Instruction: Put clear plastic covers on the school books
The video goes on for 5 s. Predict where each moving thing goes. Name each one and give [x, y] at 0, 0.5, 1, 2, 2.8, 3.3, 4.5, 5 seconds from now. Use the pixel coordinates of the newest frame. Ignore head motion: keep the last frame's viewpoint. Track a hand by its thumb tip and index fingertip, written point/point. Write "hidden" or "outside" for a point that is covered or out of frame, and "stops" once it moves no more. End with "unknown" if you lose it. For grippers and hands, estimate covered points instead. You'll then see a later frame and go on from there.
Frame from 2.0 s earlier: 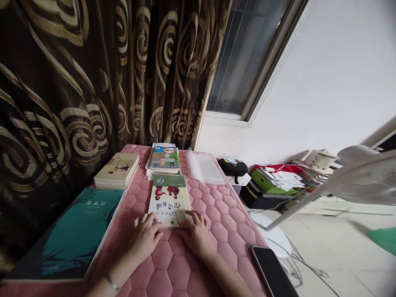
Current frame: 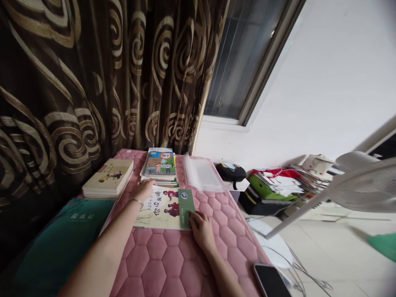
cream and green book with children in red: [166, 208] [166, 208] [166, 208] [165, 207] [165, 207] [164, 207] [167, 224] [168, 212]
left hand: [150, 188]/[157, 186] [158, 206]/[162, 211] [154, 230]/[158, 227] [133, 228]/[138, 227] [136, 227]/[141, 227] [166, 227]/[170, 227] unknown
right hand: [193, 219]/[189, 212] [192, 218]/[189, 212] [187, 221]/[183, 217] [193, 227]/[191, 225] [197, 228]/[194, 226] [173, 198]/[174, 195] [185, 220]/[187, 230] unknown

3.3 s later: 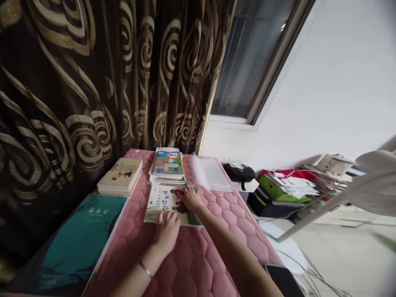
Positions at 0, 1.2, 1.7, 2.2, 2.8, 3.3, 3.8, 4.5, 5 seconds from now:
cream and green book with children in red: [173, 204] [175, 221] [177, 208] [177, 205] [181, 196] [183, 191] [181, 195] [172, 206] [104, 228]
right hand: [181, 196]/[182, 192] [193, 217]/[195, 227] unknown

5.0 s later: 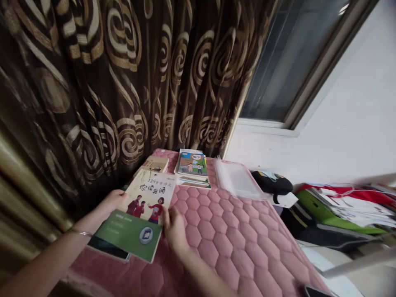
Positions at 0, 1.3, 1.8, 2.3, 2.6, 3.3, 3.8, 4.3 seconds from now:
cream and green book with children in red: [140, 210] [126, 218] [125, 218] [116, 214] [126, 211] stops
left hand: [131, 196]/[130, 198] [110, 209]/[109, 208] [111, 209]/[109, 208] [143, 207]/[150, 196] [189, 213]/[191, 209] stops
right hand: [165, 206]/[161, 211] [144, 217]/[145, 214] [142, 218]/[147, 211] [177, 222]/[174, 224] [232, 225]/[225, 223] [224, 181]/[228, 176] [223, 178]/[225, 178] [239, 176]/[236, 180]

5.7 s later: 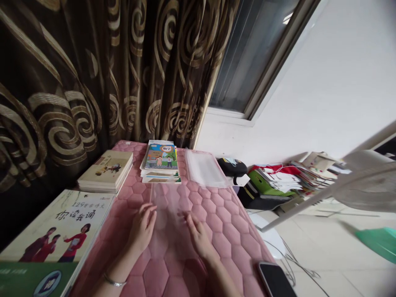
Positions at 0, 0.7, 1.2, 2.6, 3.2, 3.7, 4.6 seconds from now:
clear plastic book cover: [168, 219] [164, 221] [168, 227] [173, 227] [175, 224] [172, 225] [167, 218]
left hand: [153, 212]/[156, 209] [147, 216]/[145, 213] [128, 216]/[128, 210] [163, 240]/[168, 220] [185, 235]/[183, 214] [164, 230]/[165, 211] [166, 232]/[166, 212]
right hand: [188, 215]/[179, 213] [189, 212]/[192, 203] [220, 222]/[214, 213] [188, 224]/[187, 207] unknown

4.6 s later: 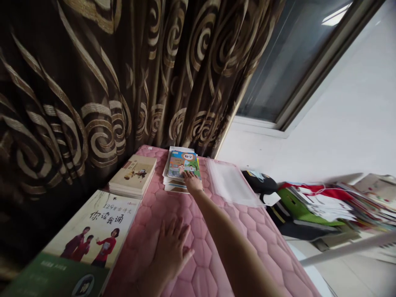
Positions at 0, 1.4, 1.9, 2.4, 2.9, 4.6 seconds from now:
blue illustrated math textbook: [183, 164] [182, 173] [188, 176] [206, 219] [220, 230] [233, 251]
left hand: [190, 249]/[190, 226] [190, 249]/[190, 225] [189, 247]/[189, 225] [175, 217]/[178, 212] [201, 226]/[197, 218] [202, 244]/[201, 235]
right hand: [186, 179]/[182, 173] [192, 183]/[191, 187] [201, 187]/[202, 189] [228, 238]/[224, 242] [243, 228]/[236, 231] [251, 247]/[251, 252]

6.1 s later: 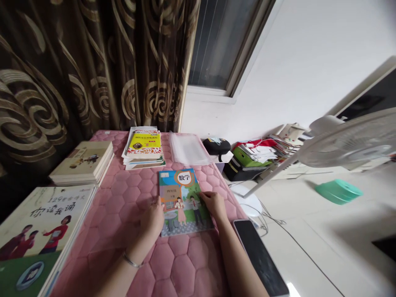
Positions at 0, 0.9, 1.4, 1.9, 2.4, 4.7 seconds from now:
clear plastic book cover: [153, 202] [153, 202] [153, 202] [153, 202] [152, 208] [152, 257]
blue illustrated math textbook: [184, 200] [183, 201] [183, 202] [184, 202] [184, 201] [156, 228]
left hand: [162, 205]/[160, 198] [161, 207]/[159, 199] [160, 207]/[158, 197] [160, 207]/[159, 198] [110, 206]/[106, 204] [154, 219]/[160, 208]
right hand: [200, 193]/[198, 196] [201, 195]/[199, 197] [201, 195]/[200, 195] [198, 192]/[199, 198] [197, 192]/[200, 200] [165, 258]/[161, 245]

